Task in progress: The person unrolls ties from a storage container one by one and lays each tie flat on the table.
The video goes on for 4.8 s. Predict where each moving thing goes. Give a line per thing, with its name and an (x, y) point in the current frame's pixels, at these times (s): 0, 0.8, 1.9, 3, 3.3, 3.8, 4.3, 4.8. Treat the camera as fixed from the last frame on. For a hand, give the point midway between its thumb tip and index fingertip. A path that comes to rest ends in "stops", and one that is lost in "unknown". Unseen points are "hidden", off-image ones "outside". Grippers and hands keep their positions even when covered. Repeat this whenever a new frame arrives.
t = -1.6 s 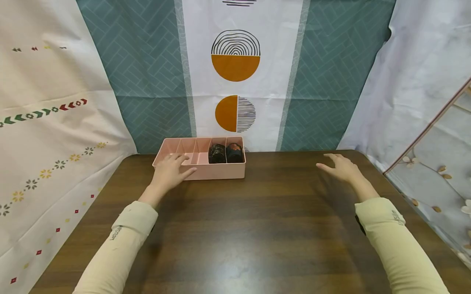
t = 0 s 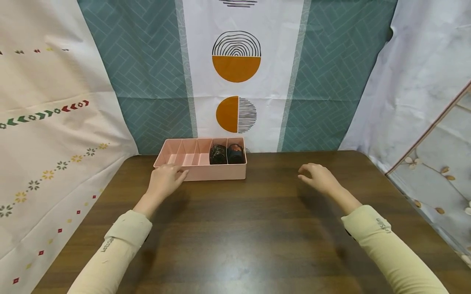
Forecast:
left hand: (183, 171) (177, 173) (199, 155) stops
right hand: (297, 175) (271, 179) (239, 170) (223, 153) (220, 147) (213, 148) (208, 154) (211, 155)

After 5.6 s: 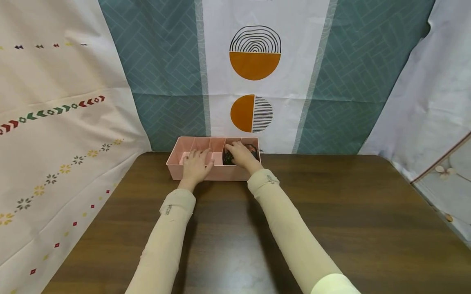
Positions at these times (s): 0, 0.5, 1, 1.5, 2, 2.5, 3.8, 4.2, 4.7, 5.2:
dark floral patterned tie: (229, 157) (228, 157) (229, 157) (229, 156) (230, 157) (231, 156) (238, 154) (241, 164) (249, 174) (257, 183)
right hand: (227, 157) (226, 157) (227, 158) (227, 158) (228, 159) (229, 159) (236, 157) (240, 166) (249, 175) (258, 183)

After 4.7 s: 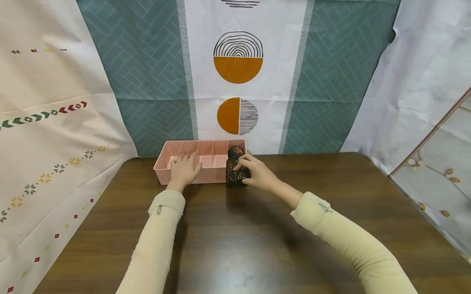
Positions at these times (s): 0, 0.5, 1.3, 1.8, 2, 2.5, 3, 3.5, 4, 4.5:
dark floral patterned tie: (236, 174) (245, 182) (245, 188) (249, 193) (249, 195) (249, 202) stops
left hand: (197, 157) (197, 156) (222, 163) (241, 188) (242, 191) (244, 196) (243, 197) (239, 198) (235, 199) (226, 205)
right hand: (237, 175) (246, 182) (249, 187) (251, 192) (250, 194) (251, 197) stops

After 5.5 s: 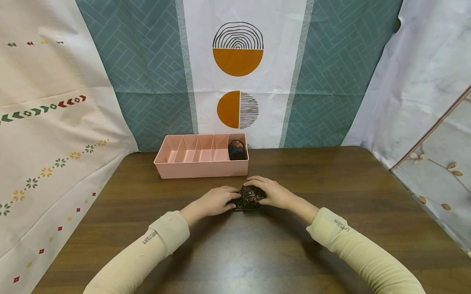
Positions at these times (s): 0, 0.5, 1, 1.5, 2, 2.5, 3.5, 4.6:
dark floral patterned tie: (249, 198) (249, 200) (249, 199) (249, 200) (248, 200) (245, 200) (242, 200) (238, 201)
left hand: (236, 202) (237, 205) (237, 205) (237, 205) (236, 205) (231, 205) (226, 206) (219, 206)

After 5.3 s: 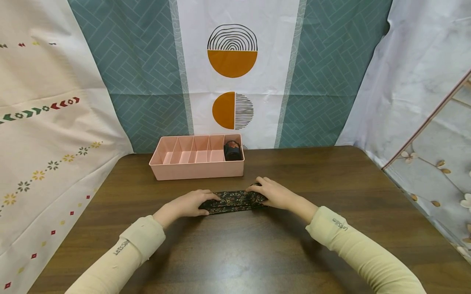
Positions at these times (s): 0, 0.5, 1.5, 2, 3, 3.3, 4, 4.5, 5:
dark floral patterned tie: (232, 202) (233, 201) (239, 203) (241, 202) (245, 201) (247, 200) (248, 201) (247, 200) (244, 200)
left hand: (213, 207) (220, 205) (237, 206) stops
right hand: (251, 198) (251, 197) (253, 197) (256, 196) (260, 195) (264, 194) (270, 197) stops

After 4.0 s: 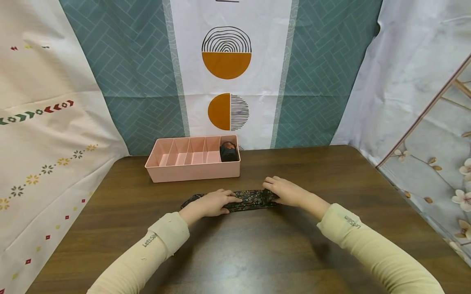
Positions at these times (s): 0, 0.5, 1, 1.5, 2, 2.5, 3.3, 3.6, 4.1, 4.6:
dark floral patterned tie: (244, 201) (243, 200) (240, 201) (237, 201) (233, 201) (230, 200) (227, 201) (231, 201) (238, 202) (215, 198)

